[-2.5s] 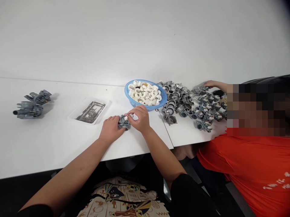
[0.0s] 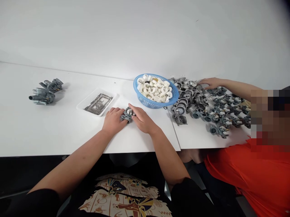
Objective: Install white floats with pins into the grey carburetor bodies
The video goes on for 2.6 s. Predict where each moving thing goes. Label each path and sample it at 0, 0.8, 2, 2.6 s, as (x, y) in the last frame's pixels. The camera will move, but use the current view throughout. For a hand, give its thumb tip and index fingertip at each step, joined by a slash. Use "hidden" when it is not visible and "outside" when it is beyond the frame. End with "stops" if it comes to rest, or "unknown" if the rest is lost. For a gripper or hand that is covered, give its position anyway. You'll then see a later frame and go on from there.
left hand: (124, 119)/(125, 116) (125, 118)/(123, 118) (125, 118)/(124, 109) (130, 113)/(127, 107)
right hand: (134, 115)/(128, 104) (134, 115)/(134, 103) (126, 119)/(128, 107) (131, 115)/(138, 98)

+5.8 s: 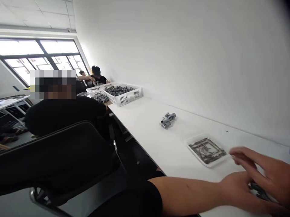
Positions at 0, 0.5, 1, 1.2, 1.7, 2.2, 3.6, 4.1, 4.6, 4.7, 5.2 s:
grey carburetor body: hidden (289, 208) (287, 208) (289, 210) outside outside outside outside outside outside outside

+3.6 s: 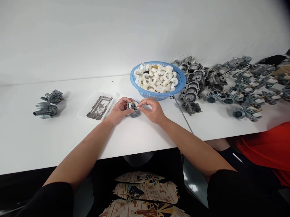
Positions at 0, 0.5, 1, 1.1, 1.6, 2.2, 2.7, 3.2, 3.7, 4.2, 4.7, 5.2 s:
right hand: (138, 107)/(138, 108) (138, 109)/(139, 108) (140, 109)/(142, 101) (139, 109)/(142, 101) (139, 110)/(142, 107) (139, 110)/(140, 105) (139, 110)/(139, 105) (139, 110)/(139, 106) (140, 110)/(139, 106) (139, 110)/(139, 106) (139, 110)/(140, 108) (137, 111)/(139, 109)

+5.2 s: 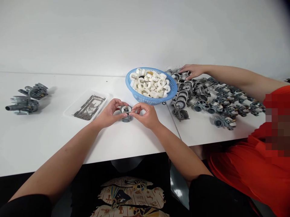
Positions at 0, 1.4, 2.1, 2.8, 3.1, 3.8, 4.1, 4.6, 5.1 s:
left hand: (126, 114)/(122, 106) (125, 115)/(123, 99) (125, 116)/(124, 99) (125, 116)/(124, 104) (125, 116)/(123, 105) (126, 117)/(123, 109) stops
right hand: (130, 114)/(132, 112) (131, 112)/(128, 110) (130, 112)/(129, 113) (126, 120)/(128, 109) (125, 123)/(129, 101) (124, 125)/(128, 105) stops

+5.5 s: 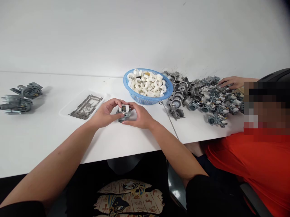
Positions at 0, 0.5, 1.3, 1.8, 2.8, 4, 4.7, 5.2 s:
grey carburetor body: (125, 113) (125, 113) (127, 113) (127, 114) (128, 116) (130, 114) (135, 115) (185, 131)
white plastic float: (125, 108) (125, 110) (127, 110) (127, 110) (128, 112) (129, 112) (135, 113) (187, 128)
left hand: (125, 115)/(120, 109) (124, 117)/(126, 106) (124, 116)/(124, 104) (126, 117)/(127, 107) (129, 119)/(129, 110) (128, 120)/(130, 106) (128, 122)/(128, 108) (129, 127)/(131, 115)
right hand: (123, 123)/(125, 104) (124, 123)/(125, 104) (125, 123)/(127, 102) (126, 123)/(126, 108) (127, 127)/(128, 112) (129, 125)/(127, 108) (132, 125)/(134, 108) (177, 135)/(186, 120)

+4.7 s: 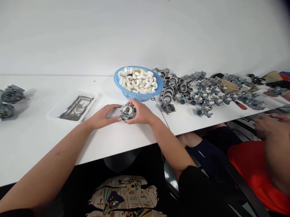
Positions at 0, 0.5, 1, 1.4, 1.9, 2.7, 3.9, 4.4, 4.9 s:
grey carburetor body: (128, 112) (174, 123) (197, 120) (192, 114) (194, 114) (197, 114) (194, 113) stops
white plastic float: (128, 110) (176, 120) (200, 118) (195, 113) (196, 112) stops
left hand: (122, 120)/(121, 107) (123, 125)/(125, 113) (124, 124)/(126, 115) (124, 126)/(127, 116) (123, 126)/(126, 115) (122, 126)/(125, 115) unknown
right hand: (126, 122)/(126, 106) (169, 128)/(177, 113) (189, 121)/(203, 116) (185, 114)/(196, 113) (186, 115)/(199, 112) (189, 116)/(204, 114) (146, 124)/(149, 124) (148, 127)/(149, 126) (148, 125)/(149, 126)

